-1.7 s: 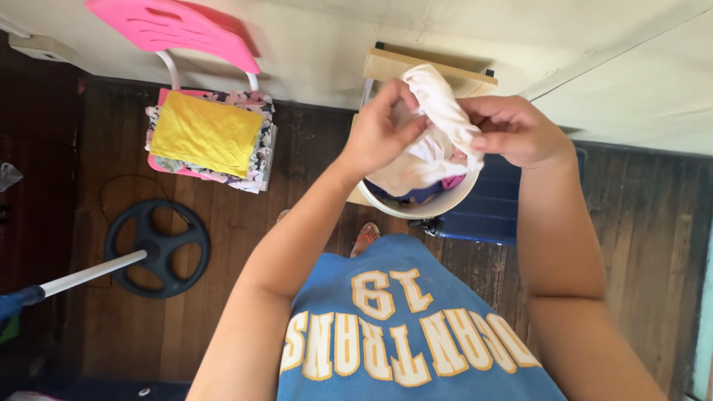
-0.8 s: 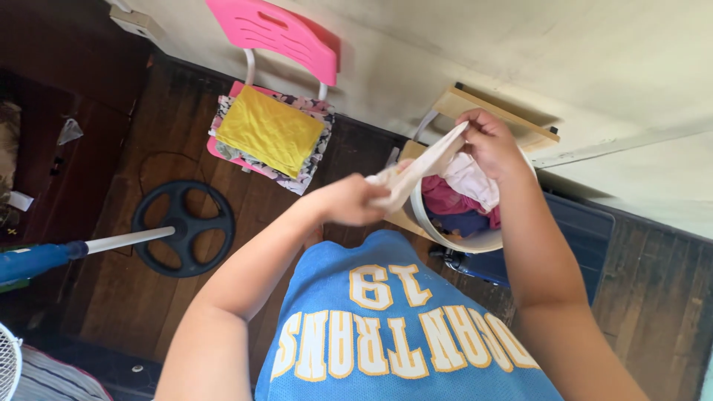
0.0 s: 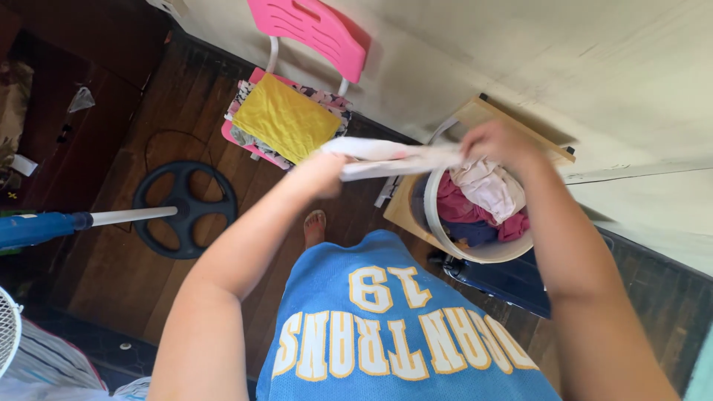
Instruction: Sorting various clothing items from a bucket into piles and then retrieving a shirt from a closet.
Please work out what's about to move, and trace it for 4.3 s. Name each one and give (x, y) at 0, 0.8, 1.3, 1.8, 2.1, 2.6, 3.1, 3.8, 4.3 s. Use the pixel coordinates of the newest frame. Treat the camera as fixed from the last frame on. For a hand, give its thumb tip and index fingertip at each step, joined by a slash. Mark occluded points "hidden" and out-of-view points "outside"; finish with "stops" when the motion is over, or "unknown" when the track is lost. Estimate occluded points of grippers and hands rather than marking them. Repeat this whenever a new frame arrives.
small cream garment: (390, 158) (439, 211) (470, 237) stops
pale pink garment: (490, 187) (490, 187) (490, 187) (521, 161) (568, 176) (609, 175) (491, 186) stops
magenta shirt: (462, 207) (462, 207) (462, 207) (533, 196) (591, 227) (567, 217) (488, 204) (682, 235) (598, 141)
left hand: (334, 181)/(353, 170) (394, 198)/(418, 193) (441, 245)/(453, 237) (470, 216)/(483, 201) (580, 196)/(592, 160) (562, 179)/(550, 164) (464, 236)/(465, 223) (550, 148)/(553, 109) outside
right hand: (471, 156)/(463, 152) (478, 215)/(478, 206) (492, 239)/(495, 236) (559, 177)/(566, 170) (608, 181)/(612, 159) (630, 171)/(635, 155) (472, 236)/(482, 232) outside outside

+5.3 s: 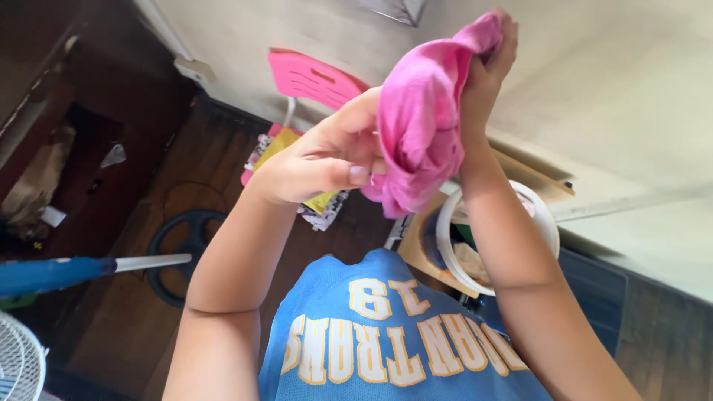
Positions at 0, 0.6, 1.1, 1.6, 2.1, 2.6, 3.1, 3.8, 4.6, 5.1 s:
magenta shirt: (423, 117) (282, 122) (244, 148) (228, 170) (237, 162) (243, 162) (223, 173) (257, 163) (214, 136) (269, 168)
left hand: (361, 175)/(401, 96) (313, 200)/(320, 140) (267, 201)/(256, 152) (159, 190)/(127, 161) (60, 223)/(49, 206) (98, 224)/(94, 210) (44, 153)/(45, 144) (117, 148)/(119, 146) (12, 135)/outside (143, 137)/(170, 141)
right hand: (475, 52)/(506, 21) (300, 52)/(292, 31) (219, 104)/(210, 62) (274, 138)/(254, 115) (332, 39)/(336, 37) (357, 49)/(362, 44) (364, 111)/(351, 93) (364, 112)/(362, 104) (335, 58)/(335, 45) (348, 85)/(338, 89)

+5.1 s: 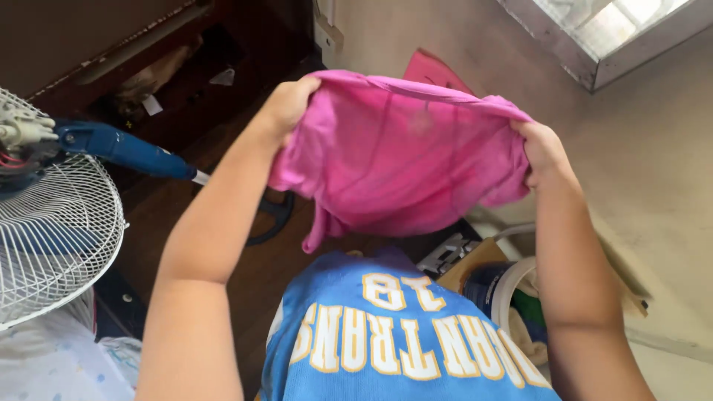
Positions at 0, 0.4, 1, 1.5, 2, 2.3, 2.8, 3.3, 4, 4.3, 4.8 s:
magenta shirt: (401, 156) (466, 163) (470, 163) (456, 163) (415, 230) (402, 177) (441, 197) (387, 170) (379, 163) stops
left hand: (316, 78)/(335, 92) (486, 178)/(479, 139) (452, 131)/(503, 119) (377, 124)/(417, 158) (387, 208)/(375, 186) (381, 155)/(383, 135) (416, 189)/(414, 186) (362, 161)/(345, 141) (494, 268)/(492, 258) (494, 300)/(493, 289) (503, 304)/(503, 295)
right hand: (512, 114)/(498, 113) (510, 152)/(486, 124) (527, 175)/(523, 149) (582, 138)/(529, 145) (451, 209)/(447, 200) (452, 163)/(462, 124) (491, 167)/(484, 158) (434, 146)/(444, 111) (509, 321)/(512, 316) (524, 338)/(524, 336) (520, 301)/(517, 300)

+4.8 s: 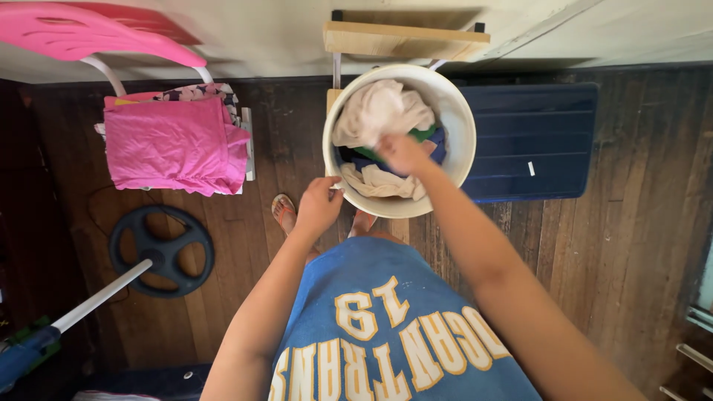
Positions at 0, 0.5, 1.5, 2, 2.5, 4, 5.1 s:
small cream garment: (384, 184) (384, 184) (384, 184) (396, 206) (380, 219) stops
pale pink garment: (382, 114) (356, 159) stops
blue shirt: (432, 150) (418, 151) (400, 97) (371, 96) (275, 117) (90, 93) (117, 134)
left hand: (344, 192)/(341, 179) (338, 189)/(334, 175) (396, 134)/(395, 113) (357, 116)/(364, 94) (96, 22)/(244, 22) (198, 135)/(139, 109) outside
right hand: (378, 149)/(378, 148) (420, 148)/(416, 148) (420, 163)/(456, 66) (412, 208)/(412, 191) (403, 131)/(403, 88) outside outside

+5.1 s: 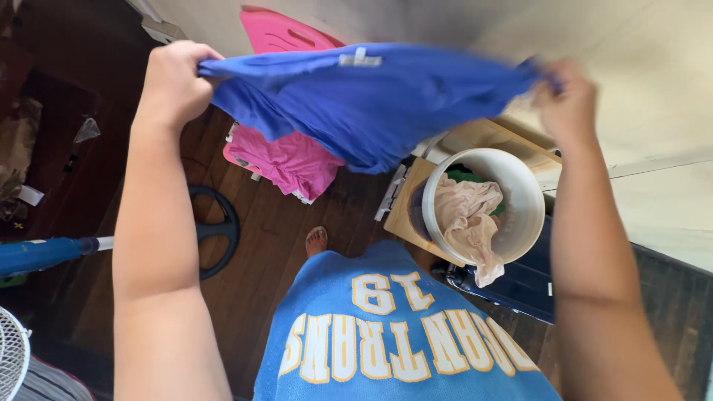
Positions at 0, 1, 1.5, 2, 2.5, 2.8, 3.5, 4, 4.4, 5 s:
blue shirt: (373, 100) (364, 213) (361, 167) (338, 117) (337, 134) (349, 121) (317, 165) (350, 207) (336, 184) (295, 143)
left hand: (219, 80)/(220, 69) (320, 190)/(328, 180) (252, 154)/(248, 139) (219, 116)/(210, 83) (186, 117)/(195, 100) (146, 133)/(131, 125) (315, 143)/(314, 128) (307, 185)/(308, 173) (302, 209)/(325, 195) (246, 153)/(233, 121)
right hand: (543, 82)/(540, 77) (423, 196)/(417, 164) (444, 147)/(448, 124) (456, 102)/(461, 69) (451, 110)/(446, 96) (506, 95)/(520, 80) (356, 179)/(347, 149) (365, 174)/(357, 164) (361, 171)/(354, 162) (317, 125)/(316, 93)

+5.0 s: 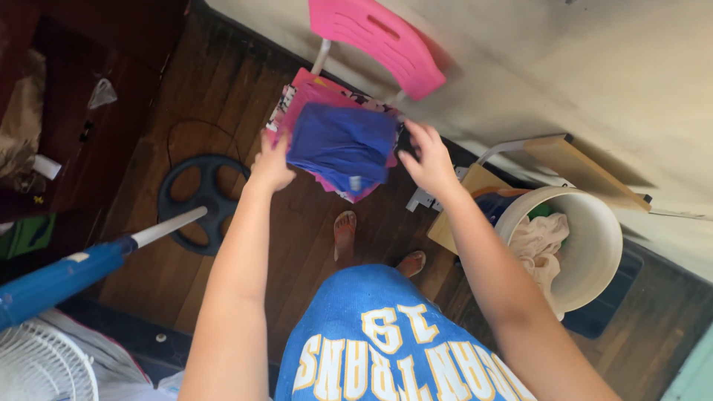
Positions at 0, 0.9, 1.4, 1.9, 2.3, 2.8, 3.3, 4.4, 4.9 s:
pale pink garment: (539, 236) (539, 236) (551, 228) (511, 232) (490, 242) (485, 226) (485, 226) (485, 226) hidden
green cloth: (539, 211) (539, 211) (539, 211) (580, 237) (599, 267) (630, 268) outside stops
black garment: hidden (552, 206) (552, 206) (552, 206) (552, 206) (552, 206) (539, 261) (567, 304) (556, 278)
gray patterned garment: hidden hidden hidden hidden hidden hidden (549, 232) (569, 220) (527, 202)
white garment: hidden hidden hidden hidden hidden hidden (530, 240) (540, 258) (544, 241)
left hand: (307, 170)/(291, 127) (515, 274)/(530, 265) (535, 256)/(550, 235) (510, 267)/(544, 236) (513, 288)/(538, 276) (524, 315)/(552, 290) (519, 258)/(541, 237) (535, 303)/(542, 303) (517, 278)/(528, 268)
right hand: (400, 156)/(406, 118) (524, 291)/(549, 279) (534, 253)/(538, 246) (519, 261)/(522, 252) (545, 304)/(539, 296) (539, 224)/(551, 213) (535, 276)/(530, 262) (545, 248)/(570, 223) (539, 224)/(535, 208)

